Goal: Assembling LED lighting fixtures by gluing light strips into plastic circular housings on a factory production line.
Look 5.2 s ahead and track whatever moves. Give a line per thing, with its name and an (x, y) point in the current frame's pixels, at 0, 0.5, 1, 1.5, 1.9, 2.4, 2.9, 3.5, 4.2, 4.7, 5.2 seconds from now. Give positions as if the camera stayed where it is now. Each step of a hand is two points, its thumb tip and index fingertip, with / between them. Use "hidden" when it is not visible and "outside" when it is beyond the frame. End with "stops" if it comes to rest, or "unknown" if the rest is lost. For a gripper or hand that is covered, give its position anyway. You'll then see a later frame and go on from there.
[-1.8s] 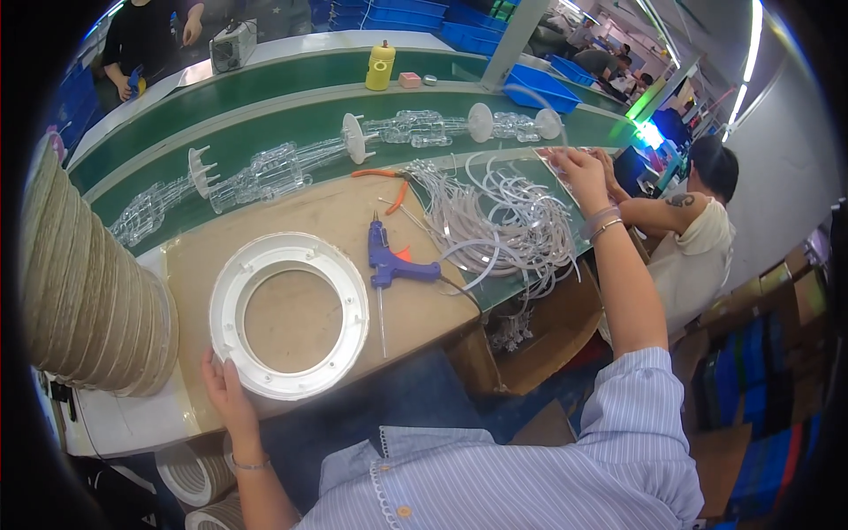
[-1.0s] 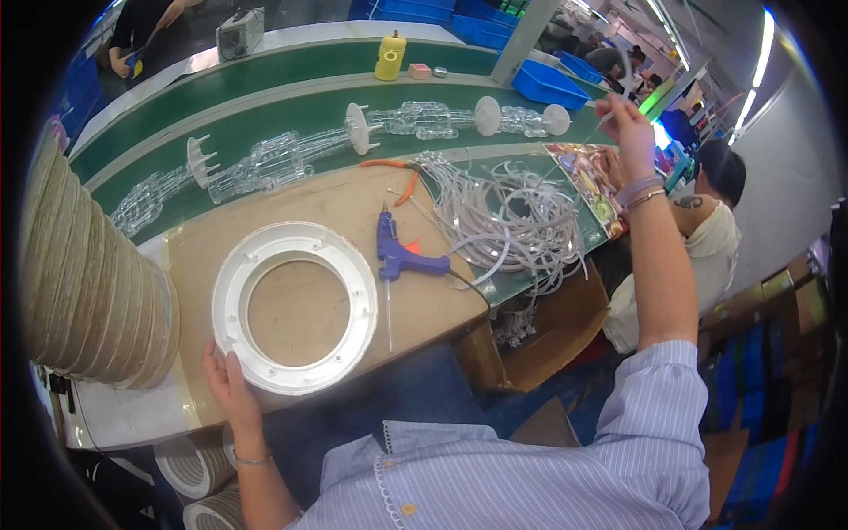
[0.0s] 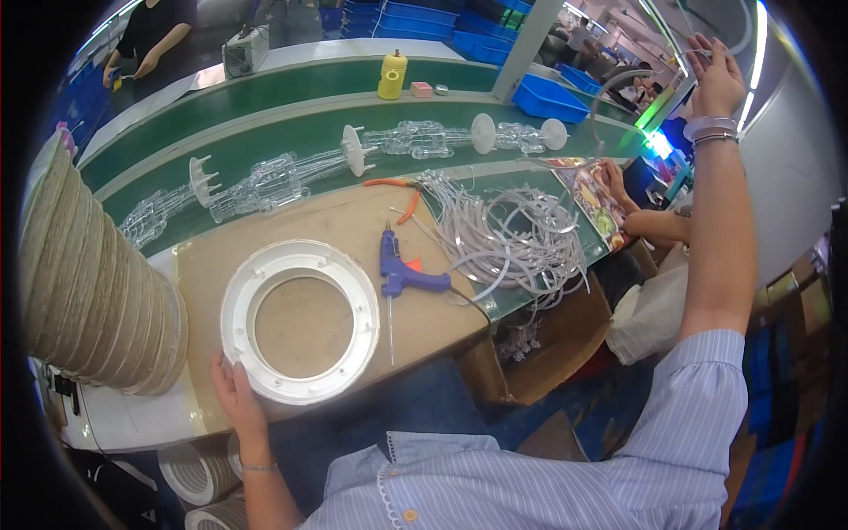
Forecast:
curved white LED strip pair joined by wire: (702, 56) (679, 39) (637, 33) (655, 20) (507, 21) (269, 148) (409, 331) (419, 304) (391, 292) (384, 290) (358, 294)
left hand: (234, 366)/(226, 346) (240, 367)/(227, 348) (248, 363)/(232, 346) (257, 352)/(239, 337) (166, 357)/(109, 333) (86, 346)/(92, 338) (143, 365)/(162, 361) (214, 352)/(221, 336) (211, 325)/(213, 305) (214, 329)/(215, 310) (195, 334)/(199, 318)
right hand: (710, 41)/(703, 38) (678, 31)/(671, 32) (676, 6)/(665, 5) (670, 4)/outside outside (306, 188)/(267, 32) (404, 306)/(378, 274) (413, 269)/(403, 254) (400, 264)/(389, 240) (395, 261)/(386, 241) (385, 267)/(374, 247)

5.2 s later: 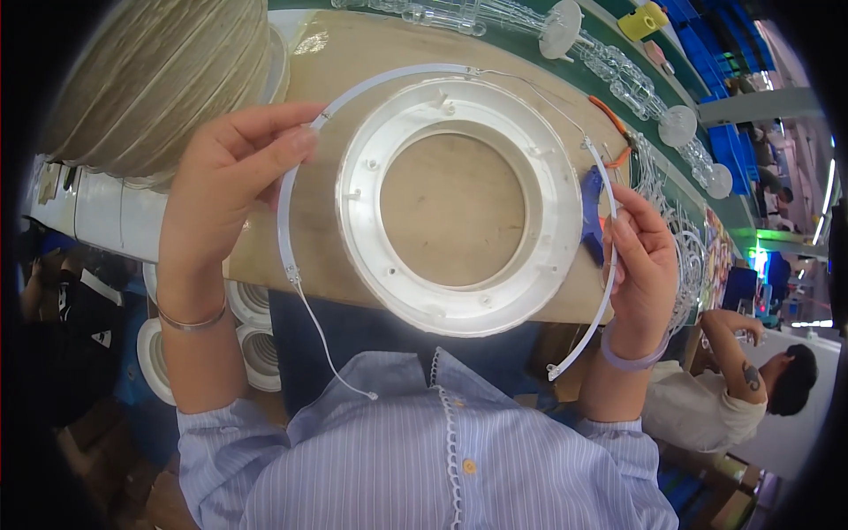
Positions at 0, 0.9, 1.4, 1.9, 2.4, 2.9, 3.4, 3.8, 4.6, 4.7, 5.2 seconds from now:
curved white LED strip pair joined by wire: (615, 252) (634, 267) (598, 320) (493, 379) (491, 414) (483, 413) (484, 413) (486, 413) (516, 370) (481, 390) (428, 329)
left hand: (306, 136)/(321, 113) (318, 102)/(334, 80) (475, 70)/(483, 51) (508, 108)/(526, 110) (520, 136)/(534, 130) (505, 120)/(513, 115) (526, 128)/(536, 128) (520, 131)/(530, 129) (478, 366)/(480, 323) (463, 422)/(475, 375) (386, 343)/(414, 320)
right hand: (619, 224)/(612, 189) (641, 227)/(632, 190) (618, 295)/(609, 266) (537, 368)/(526, 353) (536, 389)/(532, 374) (528, 382)/(529, 374) (531, 384)/(532, 371) (532, 386)/(530, 370) (530, 392)/(516, 359) (525, 394)/(510, 361) (561, 305)/(570, 275)

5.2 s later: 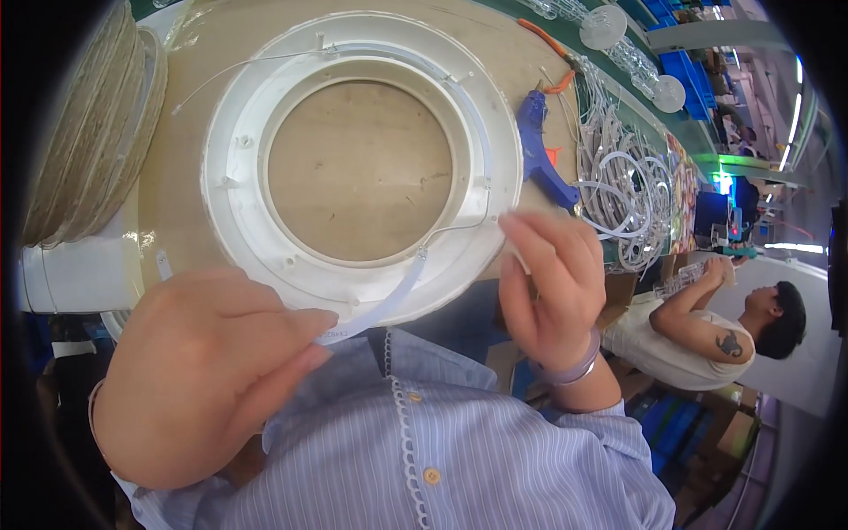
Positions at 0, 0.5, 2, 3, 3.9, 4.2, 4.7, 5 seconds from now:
curved white LED strip pair joined by wire: (338, 333) (336, 303) (315, 278) (288, 264) (321, 294) (324, 283) (320, 281) (303, 277)
blue hot glue gun: (534, 146) (534, 146) (534, 146) (542, 146) (620, 162) (622, 157) (652, 166) (663, 174)
left hand: (288, 365)/(313, 329) (286, 327)/(311, 298) (274, 288)/(277, 264) (222, 211)/(219, 185) (273, 306)/(295, 273) (282, 297)/(305, 268) (286, 280)/(296, 265) (282, 271)/(283, 247)
right hand: (507, 265)/(511, 229) (475, 239)/(485, 217) (428, 333)/(417, 283) (558, 203)/(562, 146) (592, 209)/(625, 174) (591, 207)/(616, 179) (612, 222)/(626, 193) (623, 226)/(643, 193)

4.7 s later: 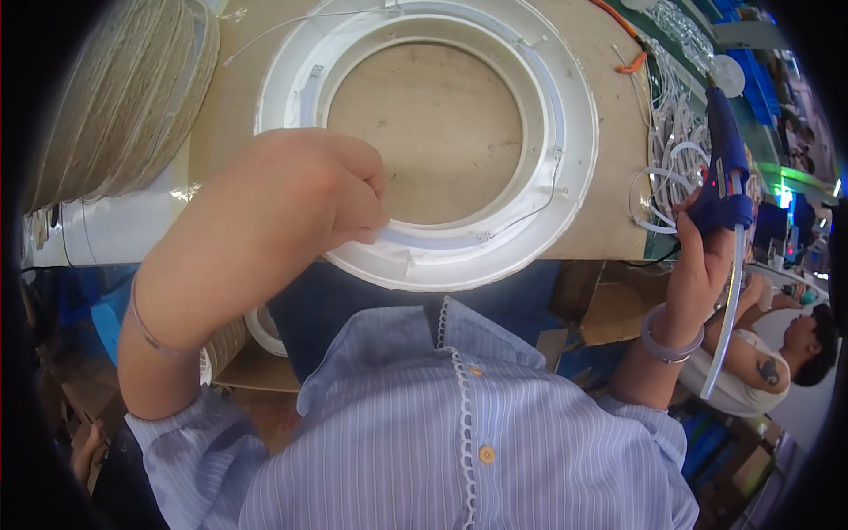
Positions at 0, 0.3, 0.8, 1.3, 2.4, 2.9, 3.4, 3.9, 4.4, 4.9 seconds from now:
curved white LED strip pair joined by wire: (391, 236) (374, 228) (368, 222) (382, 226) (344, 209) (357, 217) (347, 212) (346, 213) (343, 210) (334, 214)
blue hot glue gun: (727, 166) (738, 175) (734, 171) (733, 170) (612, 276) (609, 270) (612, 275) (612, 278) (602, 296) (600, 265)
left hand: (354, 231)/(366, 216) (352, 219)/(357, 194) (334, 189)/(333, 178) (334, 181)/(330, 187) (419, 292)/(440, 261) (420, 293)/(439, 265) (423, 286)/(452, 249) (430, 290)/(449, 249) (418, 288)/(450, 244) (378, 284)/(341, 222)
right hand: (685, 217)/(701, 190) (695, 223)/(717, 192) (694, 221)/(712, 184) (694, 219)/(712, 186) (620, 316)/(622, 273) (621, 310)/(625, 270) (622, 316)/(628, 282) (626, 318)/(631, 289) (620, 338)/(639, 296) (620, 324)/(625, 263)

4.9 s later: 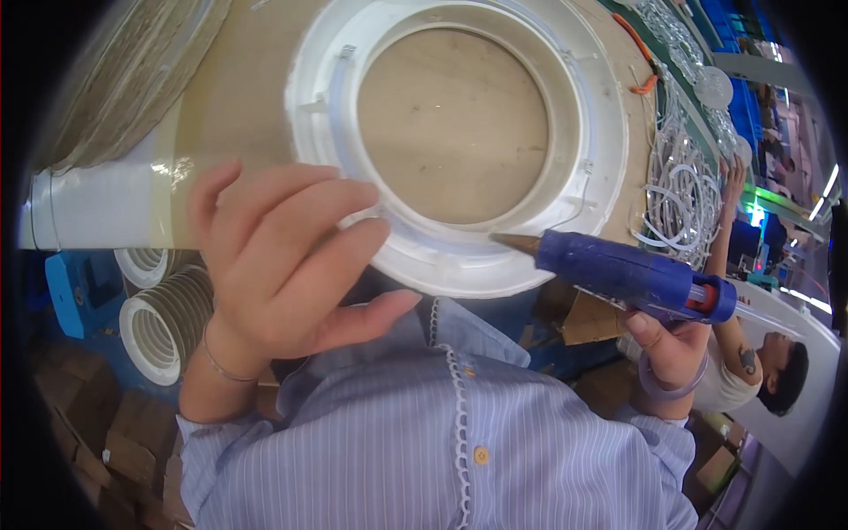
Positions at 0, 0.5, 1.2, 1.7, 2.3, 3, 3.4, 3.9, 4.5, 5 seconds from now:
blue hot glue gun: (629, 276) (563, 252) (558, 243) (561, 240) (563, 237) (520, 49) (499, 64) (516, 72) (533, 91) (609, 30)
left hand: (401, 285)/(366, 214) (367, 291)/(329, 184) (305, 248)/(267, 181) (308, 240)/(269, 178) (342, 224)/(323, 146) (356, 219)/(327, 148) (344, 213)/(313, 167) (350, 213)/(319, 172) (359, 215)/(327, 173) (355, 219)/(326, 168)
right hand: (631, 327)/(631, 271) (589, 309)/(576, 259) (575, 299)/(567, 251) (573, 300)/(573, 252) (572, 304)/(579, 244) (539, 118)/(531, 62) (520, 127)/(511, 69) (535, 134)/(527, 87) (546, 157)/(561, 104) (620, 69)/(604, 58)

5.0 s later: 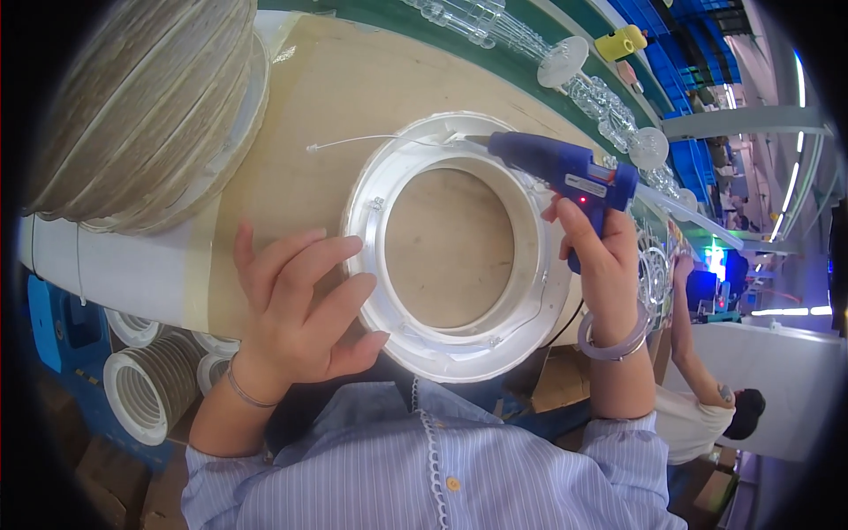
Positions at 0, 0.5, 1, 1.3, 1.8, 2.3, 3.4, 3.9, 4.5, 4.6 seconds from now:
blue hot glue gun: (563, 168) (560, 168) (561, 178) (557, 181) (584, 202) (606, 236) (600, 235) (579, 249) (629, 277) (626, 292)
left hand: (380, 328)/(355, 287) (380, 333)/(355, 292) (381, 333)/(356, 288) (379, 327)/(353, 290) (377, 329)/(359, 287) (366, 322)/(344, 280) (366, 330)/(343, 281) (371, 332)/(344, 284) (365, 323)/(340, 272) (365, 325)/(340, 271)
right hand: (568, 204)/(558, 190) (558, 206)/(551, 196) (561, 214)/(555, 199) (556, 216)/(553, 203) (577, 243)/(577, 218) (607, 263)/(598, 250) (594, 264)/(596, 244) (576, 277)/(590, 265) (635, 300)/(618, 291) (632, 315)/(616, 305)

